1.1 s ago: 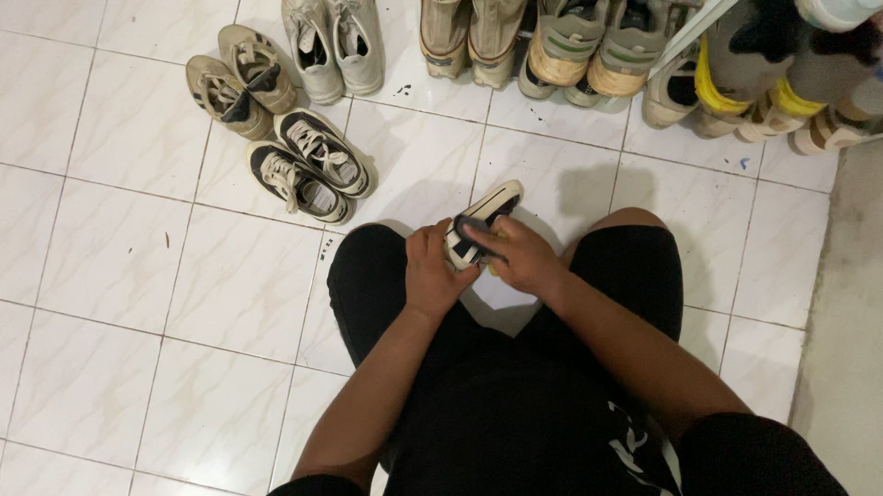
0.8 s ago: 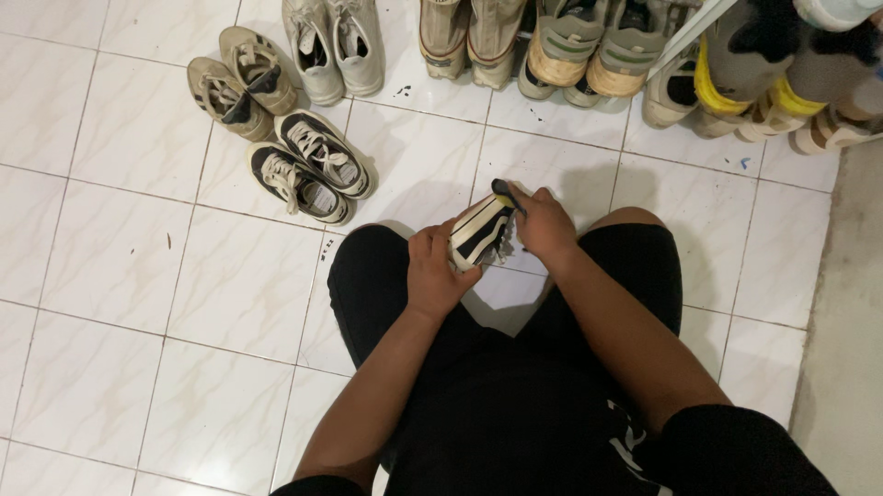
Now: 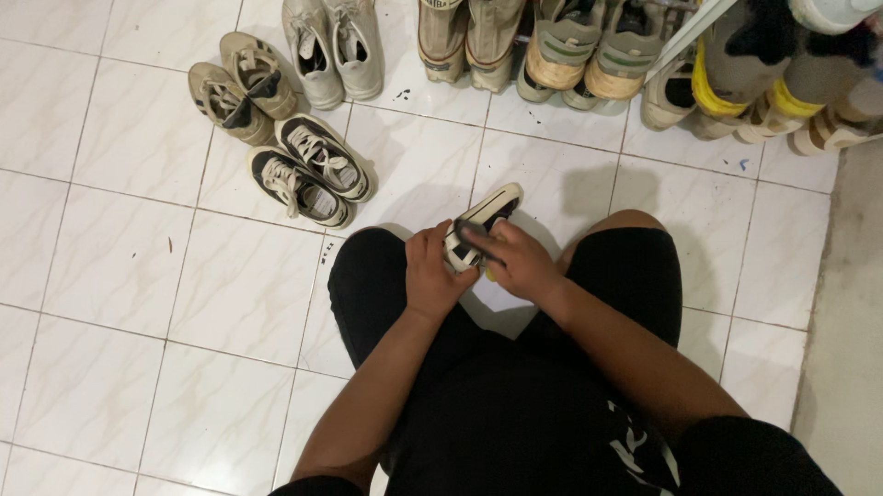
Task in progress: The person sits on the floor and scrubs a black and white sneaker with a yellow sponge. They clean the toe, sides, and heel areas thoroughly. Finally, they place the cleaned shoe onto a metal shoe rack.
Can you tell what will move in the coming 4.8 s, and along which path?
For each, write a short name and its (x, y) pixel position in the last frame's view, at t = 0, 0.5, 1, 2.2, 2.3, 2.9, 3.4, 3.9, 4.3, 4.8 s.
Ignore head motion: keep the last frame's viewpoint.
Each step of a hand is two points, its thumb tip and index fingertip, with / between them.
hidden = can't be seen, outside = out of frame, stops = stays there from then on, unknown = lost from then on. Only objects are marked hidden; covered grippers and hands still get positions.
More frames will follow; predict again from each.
yellow and black sponge: (477, 241) (480, 231) (508, 207) (503, 208) (490, 221) (488, 226) (487, 231) (485, 237) (486, 227) (495, 218)
right hand: (492, 260)/(466, 232) (495, 254)/(470, 221) (514, 224)/(504, 199) (508, 226)/(499, 199) (501, 241)/(488, 207) (499, 245)/(480, 217) (498, 251)/(474, 222) (500, 253)/(471, 226) (503, 246)/(474, 216) (508, 237)/(491, 205)

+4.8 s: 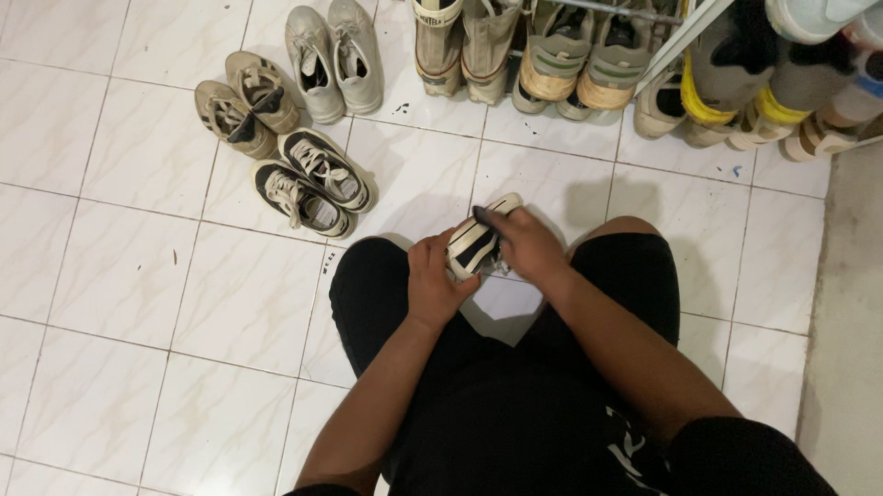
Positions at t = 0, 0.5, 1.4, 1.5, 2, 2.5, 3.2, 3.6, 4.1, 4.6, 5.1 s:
yellow and black sponge: (493, 225) (505, 211) (496, 221) (501, 210) (505, 211) (498, 215) (488, 231) (485, 242) (487, 238) (480, 243) (524, 236)
left hand: (476, 274)/(451, 228) (477, 276)/(452, 229) (477, 274)/(451, 230) (478, 275)/(452, 230) (478, 276)/(451, 229) (478, 275)/(452, 230) (475, 274)/(448, 229) (475, 274)/(447, 229) (474, 270)/(439, 228) (471, 267)/(434, 228) (463, 262)/(426, 227)
right hand: (505, 243)/(488, 212) (509, 234)/(498, 202) (509, 237)/(492, 210) (512, 232)/(498, 203) (513, 232)/(498, 206) (508, 238)/(491, 206) (502, 246)/(481, 217) (498, 257)/(474, 228) (498, 257)/(473, 224) (495, 263)/(469, 231) (521, 234)/(517, 219)

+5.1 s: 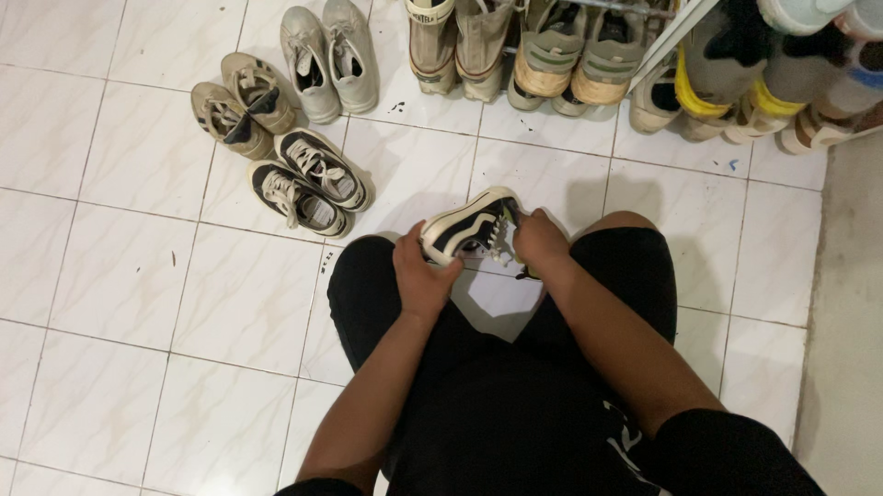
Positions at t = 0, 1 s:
black and white sneaker: (468, 227) (477, 185)
yellow and black sponge: (520, 231) (504, 260)
left hand: (459, 258)/(422, 223) (448, 248)/(439, 249)
right hand: (518, 230)/(513, 215) (493, 230)/(504, 198)

